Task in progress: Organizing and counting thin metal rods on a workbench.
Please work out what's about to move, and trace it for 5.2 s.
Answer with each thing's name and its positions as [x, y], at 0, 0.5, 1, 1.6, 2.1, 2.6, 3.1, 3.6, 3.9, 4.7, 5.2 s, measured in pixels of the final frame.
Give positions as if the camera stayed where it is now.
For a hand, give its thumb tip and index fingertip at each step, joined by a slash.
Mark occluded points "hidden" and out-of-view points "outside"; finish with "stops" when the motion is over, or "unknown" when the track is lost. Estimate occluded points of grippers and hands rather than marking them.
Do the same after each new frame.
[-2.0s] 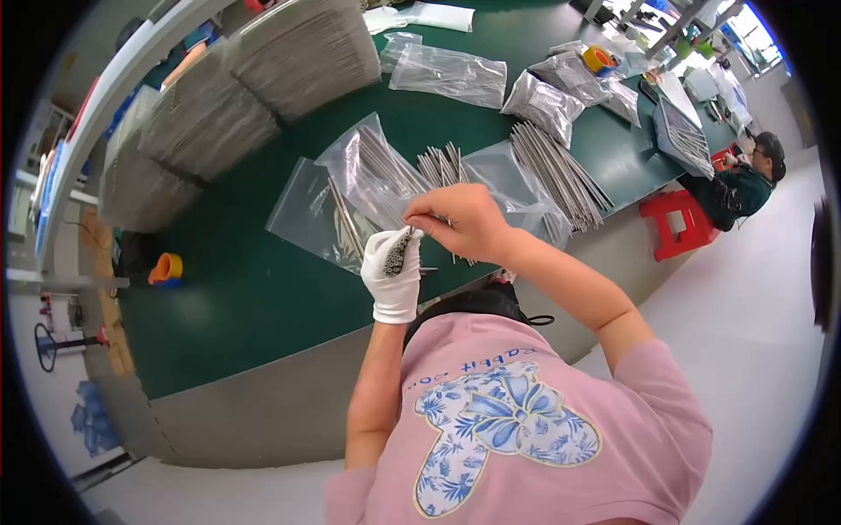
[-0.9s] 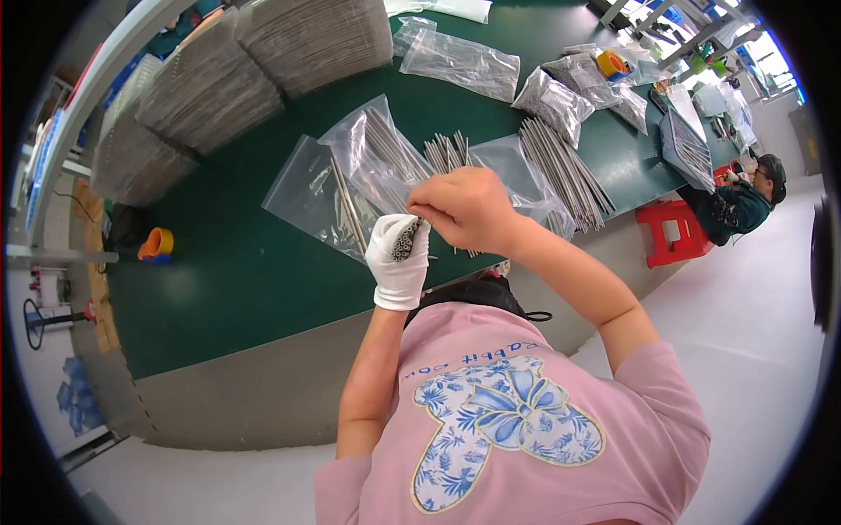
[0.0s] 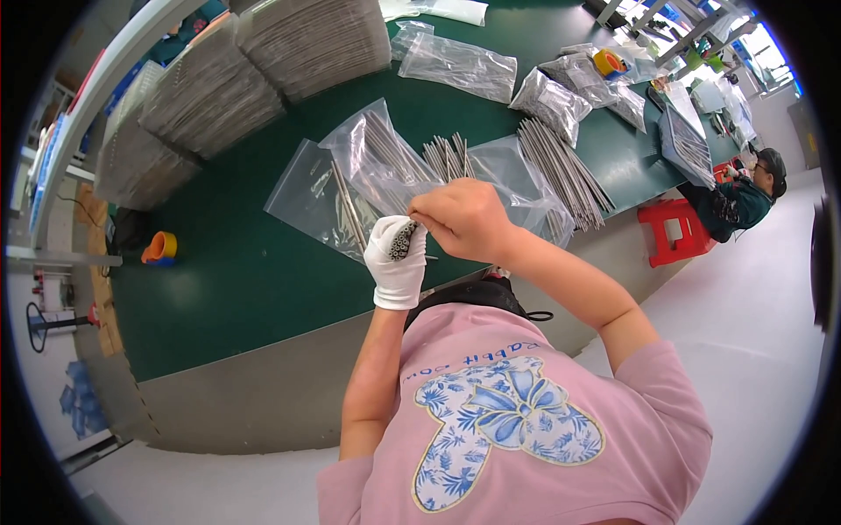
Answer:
bundle of thin metal rods: [403, 241] [408, 247] [391, 252] [381, 249] [383, 252] [384, 251] [384, 251] [386, 253] [375, 250] [390, 258] [390, 256]
thin metal rod: hidden [429, 224] [452, 192] [535, 260] [532, 269] [535, 272] [468, 162] [479, 187] stops
thin metal rod: hidden hidden hidden hidden hidden hidden hidden hidden hidden [536, 187] [599, 155]
left hand: [422, 228]/[412, 221] [430, 232]/[421, 221] [411, 233]/[404, 228] [398, 227]/[391, 225] [400, 230]/[392, 229] [400, 231]/[393, 229] [400, 230]/[393, 226] [400, 234]/[394, 228] [397, 237]/[391, 222] [379, 236]/[380, 233] [376, 235]/[376, 231]
right hand: [421, 216]/[418, 213] [439, 219]/[435, 214] [474, 194]/[472, 181] [531, 235]/[535, 221] [528, 243]/[532, 230] [528, 249]/[533, 235] [469, 195]/[463, 188] [445, 230]/[442, 223] [402, 224]/[398, 221] [559, 223]/[558, 220] [596, 159]/[599, 145]

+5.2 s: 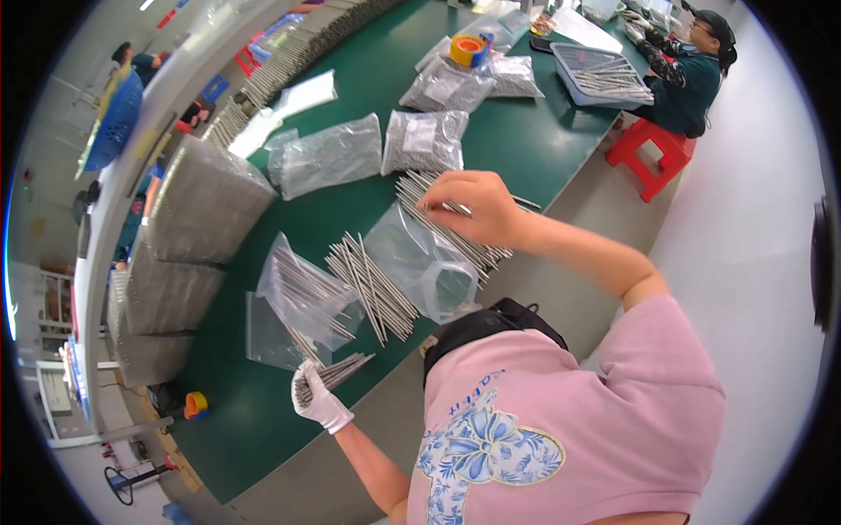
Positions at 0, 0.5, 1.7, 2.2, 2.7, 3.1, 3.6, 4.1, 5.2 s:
thin metal rod: [434, 213] [455, 303] [445, 283] [439, 210] hidden hidden hidden hidden hidden
right hand: [437, 216]/[425, 205] [449, 295]/[426, 282] [448, 263]/[432, 262] [467, 234]/[456, 233] [483, 244]/[475, 242] [324, 344]/[318, 340] [318, 353]/[313, 354] [317, 359]/[310, 359] [332, 336]/[322, 334]

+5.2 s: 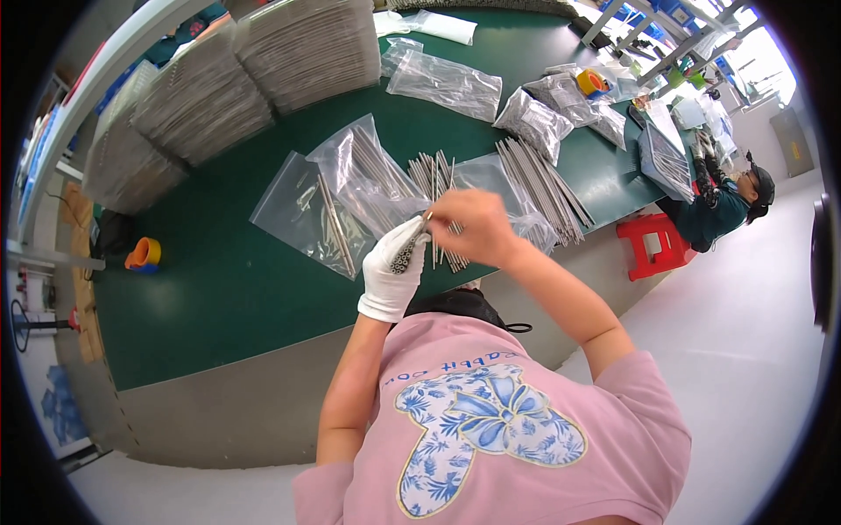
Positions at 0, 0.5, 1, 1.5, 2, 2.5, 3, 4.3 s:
bundle of thin metal rods: [405, 255] [387, 260] [384, 256] [391, 254] [397, 255] stops
thin metal rod: [424, 223] [460, 195] [464, 198] [451, 178] [451, 178] [451, 178] [451, 178] hidden
thin metal rod: hidden hidden hidden hidden hidden hidden [413, 237] [472, 191]
left hand: [423, 240]/[418, 225] [403, 239]/[400, 223] [405, 238]/[396, 231] [415, 239]/[406, 230] [420, 239]/[409, 233] stops
right hand: [440, 221]/[434, 213] [488, 202]/[486, 197] [479, 231]/[476, 227] [439, 219]/[435, 213] [420, 224]/[415, 220] [418, 232]/[416, 229] [422, 230]/[418, 228] [482, 244]/[480, 241]

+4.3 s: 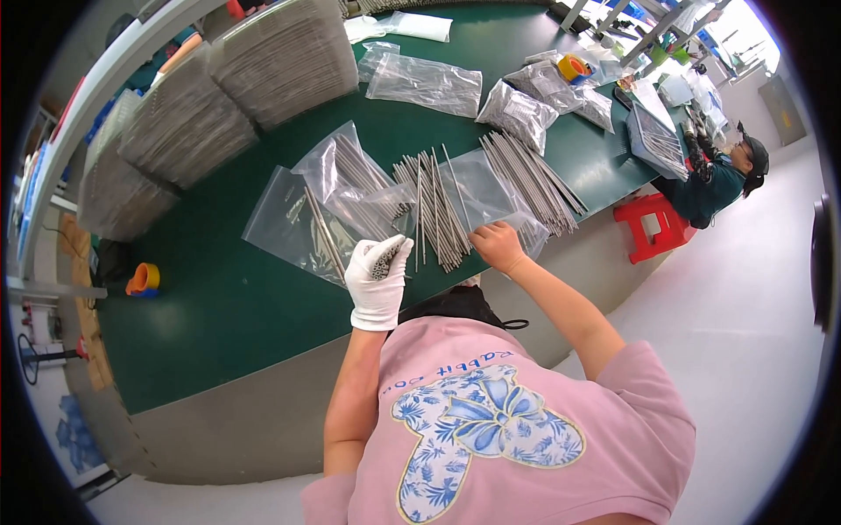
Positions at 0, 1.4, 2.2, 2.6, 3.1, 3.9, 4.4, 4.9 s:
thin metal rod: hidden hidden hidden hidden [394, 247] [503, 105] [533, 181] hidden
left hand: [405, 247]/[397, 235] [405, 246]/[397, 239] [407, 246]/[398, 238] [407, 243]/[400, 238] [407, 245]/[399, 237] [402, 242]/[394, 232] [386, 245]/[379, 238] [380, 251]/[377, 238]
right hand: [473, 241]/[471, 239] [394, 240]/[403, 234] [394, 241]/[407, 238] [393, 239]/[403, 235] [405, 245]/[400, 239] [556, 79]/[556, 74] [554, 209]/[556, 211] [456, 200]/[454, 189]

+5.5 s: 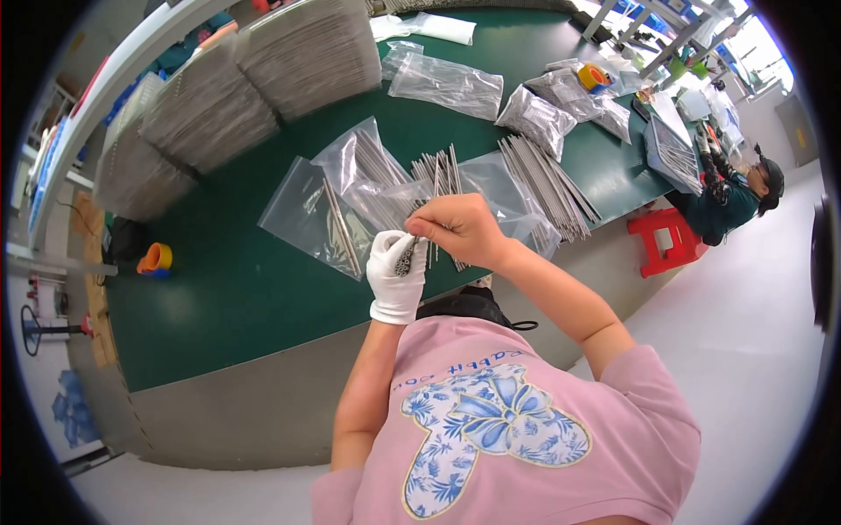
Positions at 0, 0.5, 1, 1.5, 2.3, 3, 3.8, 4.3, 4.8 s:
thin metal rod: hidden hidden hidden [419, 249] [450, 211] hidden hidden hidden hidden
right hand: [414, 228]/[413, 223] [418, 229]/[424, 226] [414, 233]/[426, 231] [425, 249]/[425, 242] [467, 254]/[458, 248] [411, 226]/[411, 224] [415, 234]/[420, 233] [420, 235]/[414, 234] [412, 232]/[409, 226]

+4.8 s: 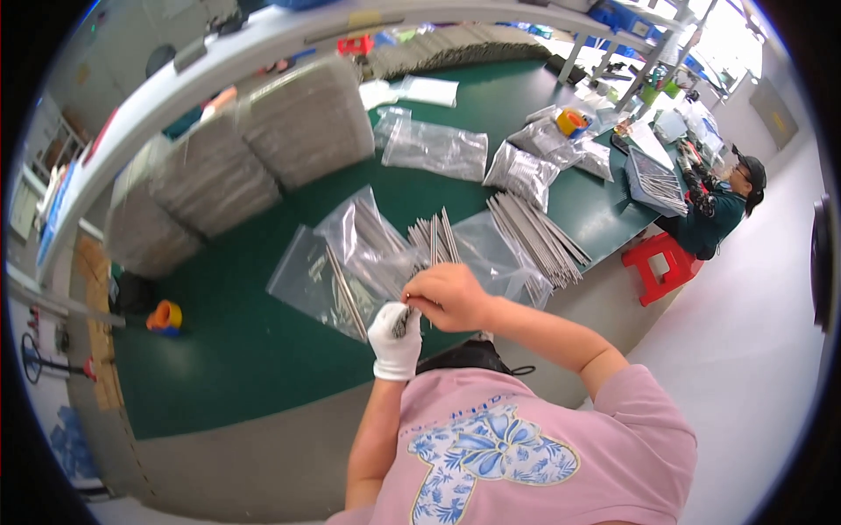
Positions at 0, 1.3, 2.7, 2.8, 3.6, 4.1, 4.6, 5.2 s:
thin metal rod: [407, 308] [555, 232] hidden hidden hidden hidden hidden hidden
thin metal rod: hidden hidden hidden hidden [402, 315] [509, 198] [539, 238] hidden
left hand: [417, 309]/[410, 307] [381, 304]/[381, 298] [415, 309]/[409, 302] [415, 308]/[411, 301] [412, 315]/[404, 304] [395, 306]/[392, 296] [389, 305]/[388, 291] [412, 303]/[404, 289]
right hand: [412, 301]/[408, 296] [576, 252]/[574, 254] [406, 305]/[409, 301] [405, 305]/[408, 301] [409, 315]/[403, 307] [555, 185]/[553, 183] [566, 258]/[561, 260] [424, 284]/[419, 278]

